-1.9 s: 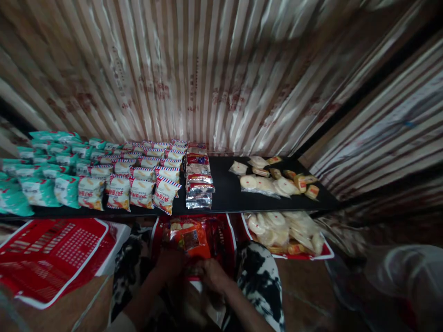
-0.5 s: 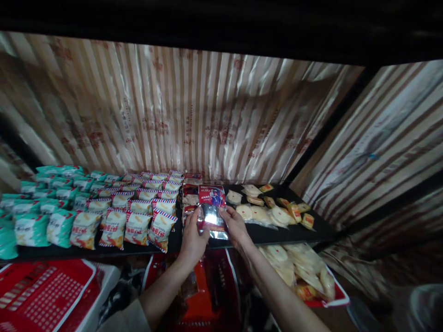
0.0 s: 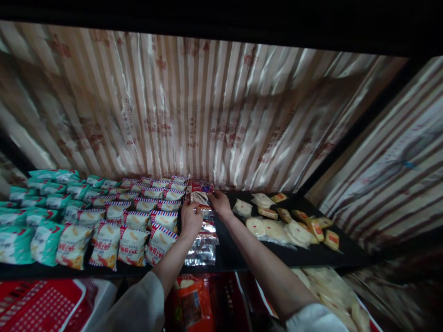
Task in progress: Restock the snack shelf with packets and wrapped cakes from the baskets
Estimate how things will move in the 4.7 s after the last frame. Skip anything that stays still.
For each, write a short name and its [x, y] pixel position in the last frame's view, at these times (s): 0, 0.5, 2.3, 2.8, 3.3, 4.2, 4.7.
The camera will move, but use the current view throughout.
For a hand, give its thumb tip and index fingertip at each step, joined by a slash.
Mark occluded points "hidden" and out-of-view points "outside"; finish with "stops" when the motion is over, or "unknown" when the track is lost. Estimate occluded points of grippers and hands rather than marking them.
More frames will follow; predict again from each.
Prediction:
red and silver snack packet: hidden hidden hidden hidden [227, 305] [231, 229] [204, 202]

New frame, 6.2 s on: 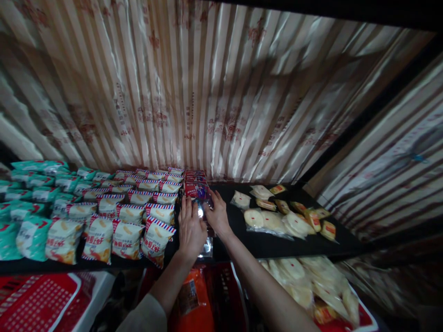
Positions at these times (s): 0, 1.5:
right hand: [207, 203]/[208, 190] [189, 195]/[189, 189]

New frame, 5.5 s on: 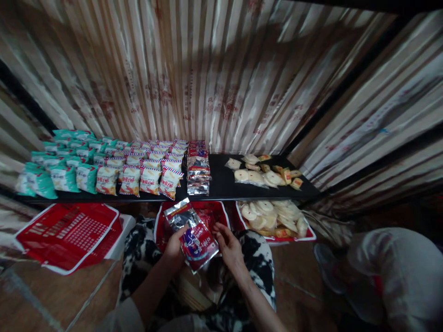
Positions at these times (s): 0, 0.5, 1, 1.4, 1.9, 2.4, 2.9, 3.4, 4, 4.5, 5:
red and silver snack packet: hidden [204, 253] [224, 209] [209, 230] [209, 218] [216, 169] [203, 148] [200, 148] stops
right hand: [217, 230]/[214, 223] [219, 234]/[212, 223] [222, 223]/[216, 220] [213, 237]/[203, 235] [219, 214]/[212, 210] [223, 163]/[221, 167] [210, 145]/[211, 143] [208, 145]/[205, 144] [206, 143]/[204, 145] [228, 172]/[226, 170] [210, 218]/[210, 216]

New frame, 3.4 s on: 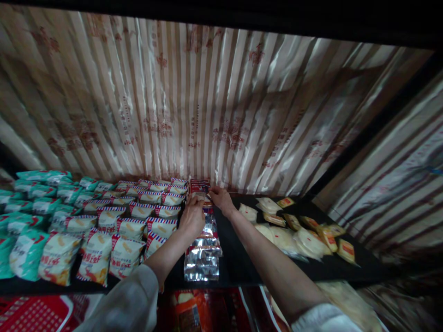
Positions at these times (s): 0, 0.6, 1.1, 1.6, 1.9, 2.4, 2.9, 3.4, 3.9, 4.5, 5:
red and silver snack packet: hidden hidden hidden hidden hidden hidden hidden outside outside outside [238, 304]
left hand: [201, 211]/[206, 203] [198, 210]/[202, 204] [222, 294]/[233, 287] outside outside outside outside outside outside outside outside/[222, 307]
right hand: [211, 192]/[207, 191] [209, 191]/[206, 192] [246, 249]/[242, 242] [220, 327]/[219, 314] [226, 320]/[221, 311] [217, 320]/[219, 323] [215, 321]/[221, 330] outside outside outside outside/[245, 305]

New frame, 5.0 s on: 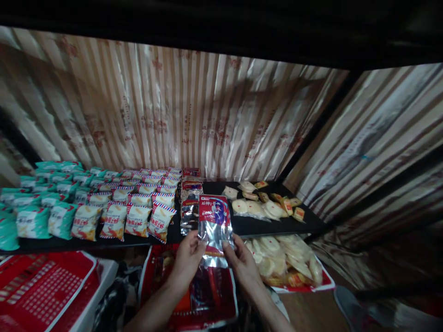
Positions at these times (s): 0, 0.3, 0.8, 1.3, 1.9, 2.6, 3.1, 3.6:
red and silver snack packet: [215, 229] [205, 188] [193, 178] stops
left hand: [209, 239]/[206, 233] [198, 201]/[191, 189] [190, 187]/[191, 182] [189, 189]/[193, 185] [189, 192]/[193, 189] [189, 195]/[194, 194] [190, 197]/[194, 195] [194, 193]/[195, 189]
right hand: [224, 240]/[219, 232] [213, 194]/[212, 189] [200, 179]/[201, 176] [199, 182]/[199, 181] [195, 178]/[194, 175] [183, 179]/[187, 174] stops

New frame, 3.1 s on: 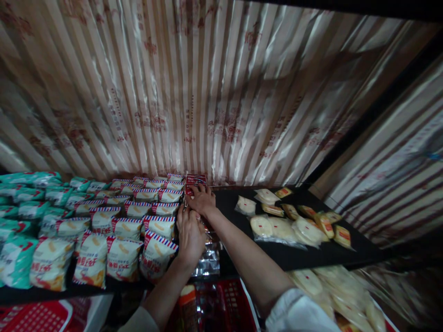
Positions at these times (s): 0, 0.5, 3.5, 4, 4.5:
left hand: [196, 222]/[201, 218] [201, 218]/[203, 210] [207, 223]/[202, 208] stops

